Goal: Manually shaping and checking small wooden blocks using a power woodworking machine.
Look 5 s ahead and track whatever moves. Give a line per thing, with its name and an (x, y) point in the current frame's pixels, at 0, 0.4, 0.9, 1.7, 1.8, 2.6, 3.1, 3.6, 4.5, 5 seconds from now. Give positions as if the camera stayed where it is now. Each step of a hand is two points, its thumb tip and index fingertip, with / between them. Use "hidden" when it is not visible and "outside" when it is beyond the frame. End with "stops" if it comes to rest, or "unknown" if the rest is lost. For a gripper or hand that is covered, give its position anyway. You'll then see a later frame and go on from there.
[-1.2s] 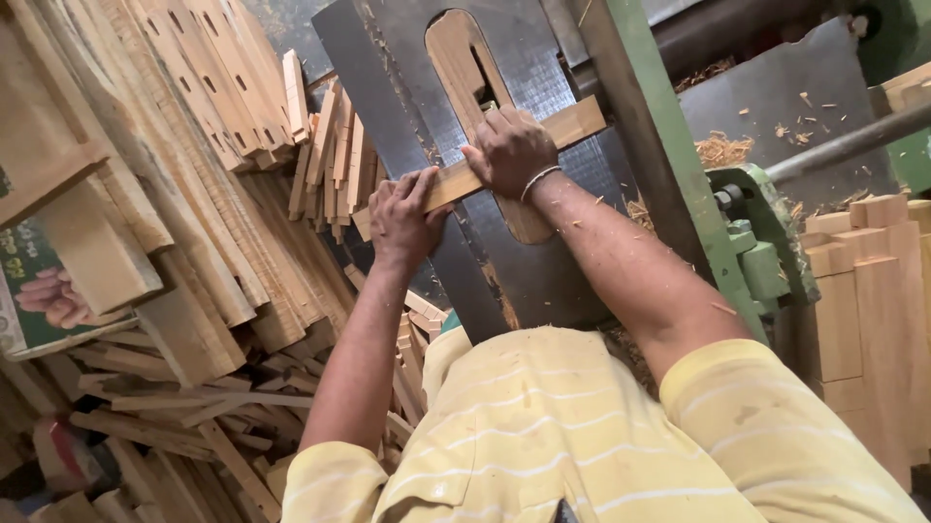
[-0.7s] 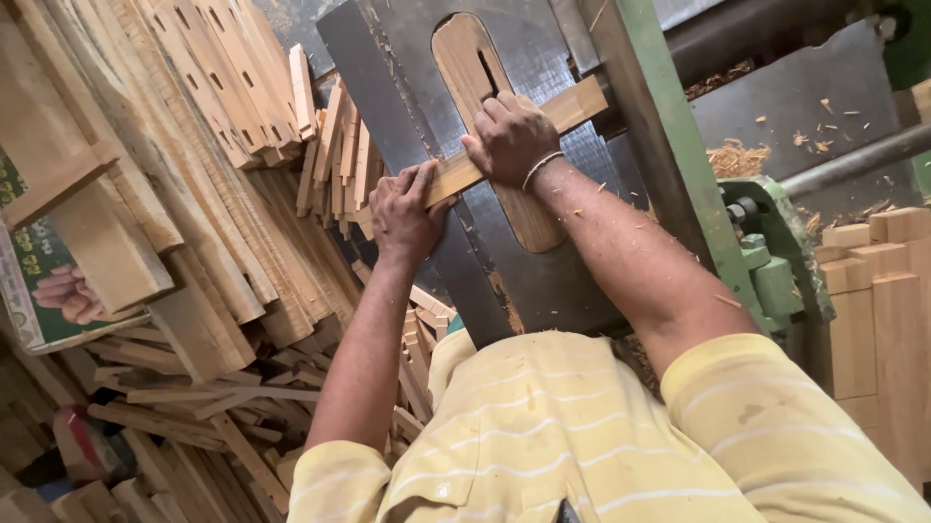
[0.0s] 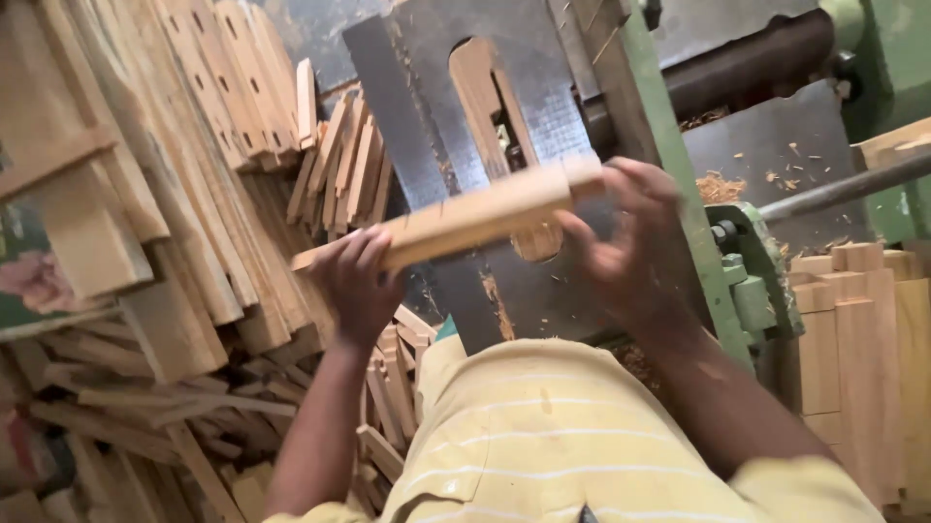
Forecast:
notched wooden bar: (454, 222) (429, 320) (430, 319) (493, 211) (495, 201) (508, 138) (497, 137) (496, 156) (474, 214) (490, 164)
left hand: (407, 250)/(386, 229) (376, 322)/(370, 333) (378, 321)/(370, 332) (454, 245)/(443, 207) (458, 236)/(448, 196) (465, 177)/(454, 134) (466, 176)/(453, 133) (464, 196)/(448, 153) (467, 244)/(438, 192) (481, 196)/(462, 157)
right hand: (543, 215)/(567, 185) (606, 333)/(615, 315) (603, 329)/(609, 313) (474, 201)/(490, 185) (476, 187)/(491, 178) (482, 122)/(501, 119) (482, 120)/(500, 117) (479, 139)/(499, 136) (476, 230)/(473, 186) (482, 149)/(504, 141)

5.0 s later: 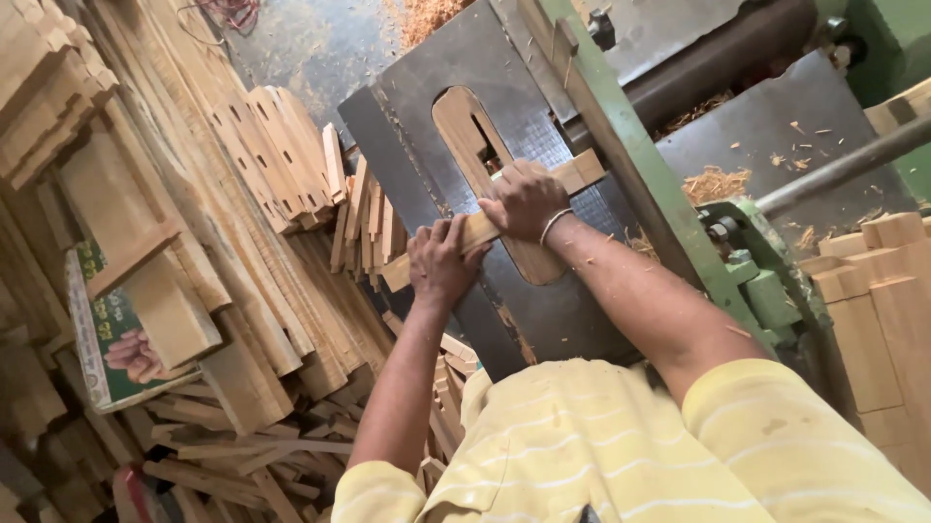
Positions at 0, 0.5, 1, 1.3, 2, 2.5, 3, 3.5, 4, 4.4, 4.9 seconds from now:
notched wooden bar: (492, 221) (487, 204) (481, 196) (496, 242) (498, 195) (511, 212) (505, 227) (481, 231) (414, 374) (317, 257) (378, 222)
left hand: (488, 250)/(464, 218) (483, 230)/(456, 199) (482, 223)/(453, 193) (492, 259)/(465, 230) (486, 227)/(465, 193) (493, 242)/(467, 212) (487, 259)/(465, 222) (475, 262)/(449, 234) (420, 379)/(399, 377) (322, 297)/(292, 291) (459, 377)/(452, 370)
right hand: (481, 208)/(502, 198) (473, 186)/(495, 176) (468, 180)/(488, 167) (482, 224)/(506, 207) (477, 188)/(500, 170) (485, 205)/(504, 189) (482, 215)/(509, 209) (490, 225)/(504, 208) (669, 321)/(671, 316) (751, 361)/(760, 347) (930, 407)/outside

